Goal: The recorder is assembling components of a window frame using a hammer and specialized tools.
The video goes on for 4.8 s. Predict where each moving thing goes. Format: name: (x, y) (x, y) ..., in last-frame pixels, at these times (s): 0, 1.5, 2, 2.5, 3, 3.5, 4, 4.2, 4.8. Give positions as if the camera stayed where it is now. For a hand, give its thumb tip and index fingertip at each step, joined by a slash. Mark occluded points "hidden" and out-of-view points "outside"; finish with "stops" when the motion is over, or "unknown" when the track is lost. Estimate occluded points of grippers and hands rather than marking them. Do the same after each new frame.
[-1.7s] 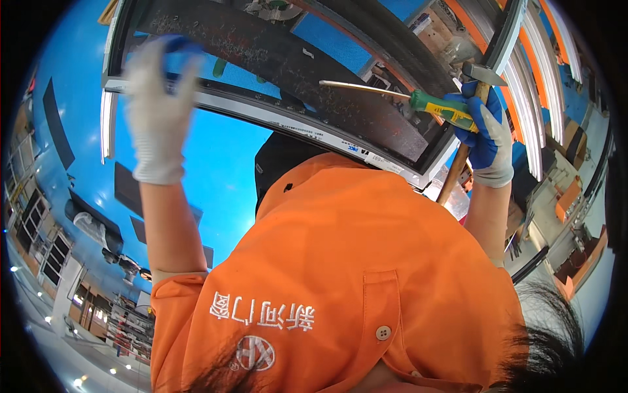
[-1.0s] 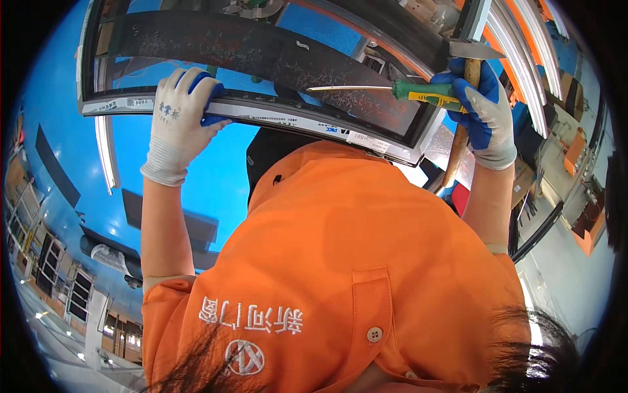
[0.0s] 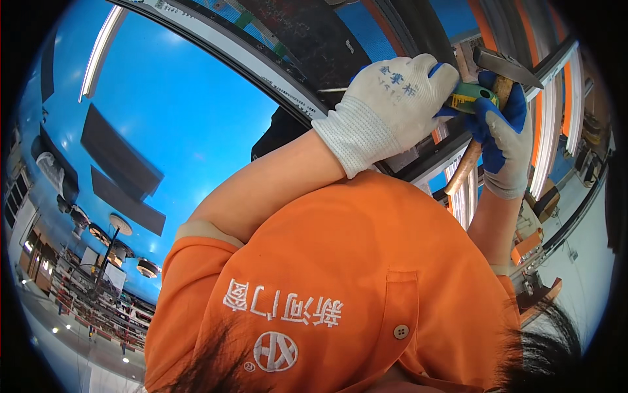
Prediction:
hammer with wooden handle: (493, 110) (525, 125) (560, 135) (558, 109) (510, 99) (574, 128) (547, 110) (555, 115) (491, 109)
screwdriver with green and yellow handle: (424, 94) (418, 74) (417, 64) (415, 62) (409, 62) (412, 63) (407, 64) (411, 65) (394, 70)
left hand: (437, 109)/(442, 72) (432, 90)/(434, 51) (433, 78)/(423, 41) (434, 74)/(421, 39) (428, 75)/(414, 43) (429, 73)/(413, 42) (426, 76)/(408, 46) (429, 76)/(413, 50) (414, 76)/(402, 54)
right hand: (481, 103)/(485, 75) (582, 128)/(568, 98) (538, 96)/(530, 77) (575, 95)/(564, 77) (525, 73)/(519, 65) (550, 83)/(538, 69) (559, 91)/(550, 76) (581, 107)/(557, 76) (498, 76)/(486, 77)

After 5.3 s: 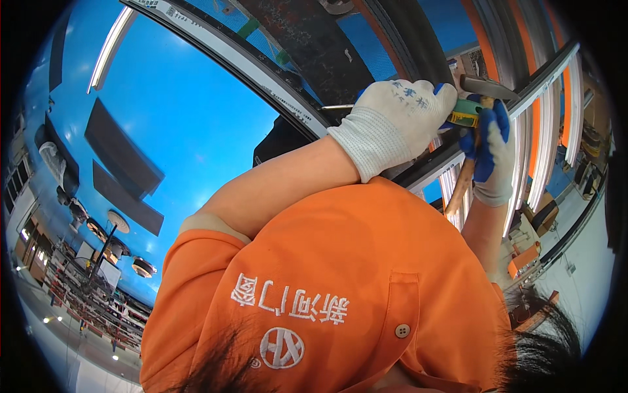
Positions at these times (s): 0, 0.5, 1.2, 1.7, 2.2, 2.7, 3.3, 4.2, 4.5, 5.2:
hammer with wooden handle: (478, 133) (477, 117) (472, 133) (464, 144) (470, 160) (450, 161) stops
screwdriver with green and yellow handle: (412, 110) (408, 98) (391, 90) (403, 118) (431, 119) (413, 122) (414, 123) (418, 118) stops
left hand: (429, 116)/(430, 93) (421, 106)/(418, 81) (397, 97)/(396, 77) (411, 128)/(418, 115) (261, 45)/(257, 21) (259, 21)/outside (318, 103)/(325, 60) (415, 124)/(440, 102) (397, 95)/(421, 70) (391, 73)/(415, 39)
right hand: (493, 108)/(478, 95) (487, 96)/(476, 82) (495, 100)/(482, 90) (468, 119)/(461, 103) (480, 141)/(472, 125) (460, 146)/(453, 130) (461, 149)/(454, 132) (462, 150)/(453, 136) (461, 149)/(453, 134) (466, 147)/(454, 132)

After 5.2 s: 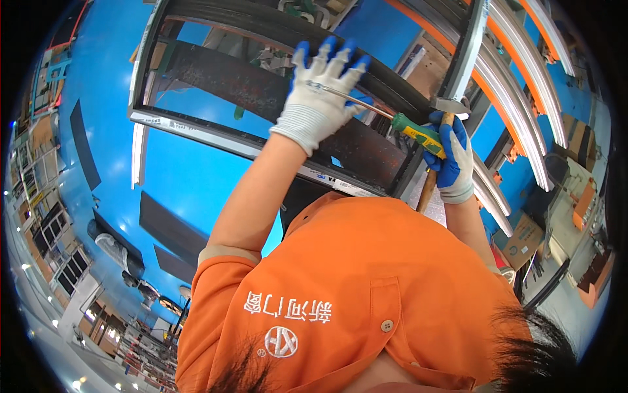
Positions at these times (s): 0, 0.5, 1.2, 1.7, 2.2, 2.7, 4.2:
hammer with wooden handle: (441, 147) (438, 151) (438, 149) (440, 148) (450, 146) (425, 131) (475, 109)
screwdriver with green and yellow handle: (394, 120) (388, 121) (389, 119) (395, 111) (413, 88) (372, 138) (367, 125)
left hand: (356, 94)/(356, 55) (397, 145)/(412, 117) (407, 145)/(421, 126) (362, 200)/(372, 184) (224, 134)/(211, 121) (382, 162)/(376, 121) (378, 131)/(370, 106)
right hand: (447, 123)/(434, 115) (440, 128)/(432, 118) (442, 126)/(432, 116) (449, 121)/(435, 114) (465, 110)/(453, 99) (411, 118)/(404, 95) (479, 68)/(466, 66)

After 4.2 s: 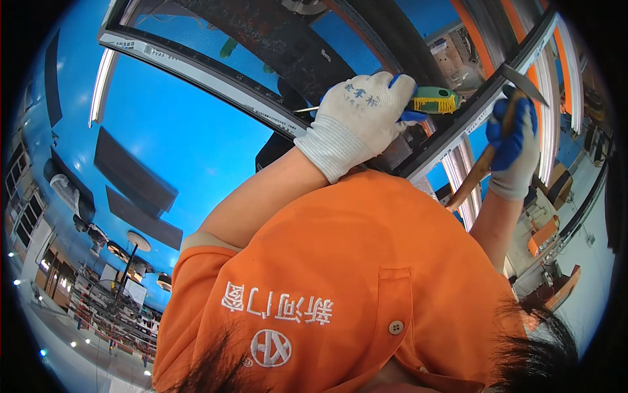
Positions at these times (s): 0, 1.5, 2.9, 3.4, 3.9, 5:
hammer with wooden handle: (502, 133) (476, 149) (509, 118) (517, 121) (564, 152) (514, 111)
screwdriver with green and yellow handle: (391, 102) (397, 128) (418, 113) (418, 107) (420, 100) (405, 87)
left hand: (401, 113)/(401, 84) (381, 107)/(396, 58) (430, 135)/(433, 91) (438, 125)/(431, 82) (436, 112)/(429, 78) (423, 96)/(411, 72)
right hand: (525, 103)/(509, 91) (469, 132)/(467, 112) (475, 128)/(503, 80) (515, 116)/(521, 84) (570, 128)/(553, 101) (523, 80)/(511, 75)

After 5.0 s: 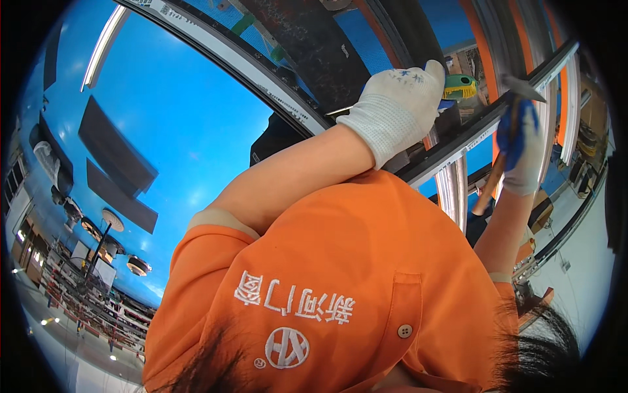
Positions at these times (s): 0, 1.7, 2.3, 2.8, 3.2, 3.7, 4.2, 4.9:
hammer with wooden handle: (510, 133) (494, 164) (501, 158) (513, 148) (514, 144) (515, 139) (537, 166) (552, 181)
screwdriver with green and yellow handle: (412, 95) (431, 143) (433, 144) (435, 138) (434, 136) (430, 134) (435, 135) (432, 123)
left hand: (428, 107)/(420, 83) (440, 156)/(446, 139) (444, 156)/(448, 132) (447, 153)/(446, 121) (447, 151)/(445, 119) unknown
right hand: (524, 106)/(512, 99) (479, 166)/(494, 134) (479, 161)/(501, 125) (481, 160)/(512, 117) (478, 160)/(514, 117) (476, 154)/(513, 108) (542, 162)/(541, 139) (532, 156)/(525, 145)

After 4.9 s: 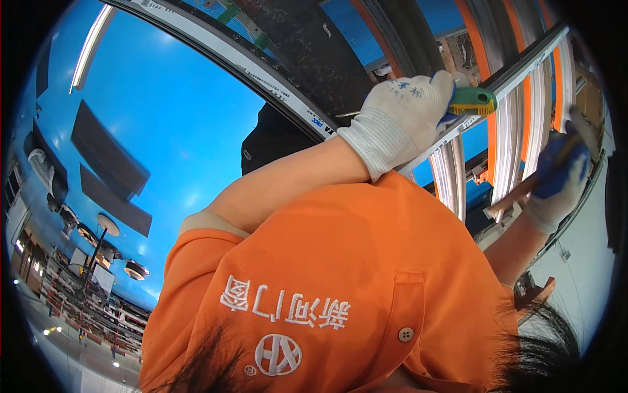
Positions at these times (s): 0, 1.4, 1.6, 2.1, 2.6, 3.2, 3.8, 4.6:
hammer with wooden handle: (554, 165) (524, 127) (527, 132) (537, 129) (502, 133) (555, 140) (555, 108) (529, 127)
screwdriver with green and yellow handle: (427, 105) (417, 98) (420, 99) (411, 91) (422, 123) (417, 87) (403, 82) (391, 67)
left hand: (435, 118)/(430, 90) (433, 107)/(422, 80) (434, 109)/(422, 83) (426, 105)/(414, 82) (434, 131)/(432, 110) (441, 101)/(427, 69) (426, 93)/(411, 72) (416, 75)/(401, 53)
right hand: (533, 139)/(525, 129) (544, 108)/(534, 90) (555, 111)/(542, 89) (543, 96)/(530, 83) (511, 111)/(496, 96) (558, 120)/(544, 96) (515, 75)/(511, 66) (560, 83)/(544, 73)

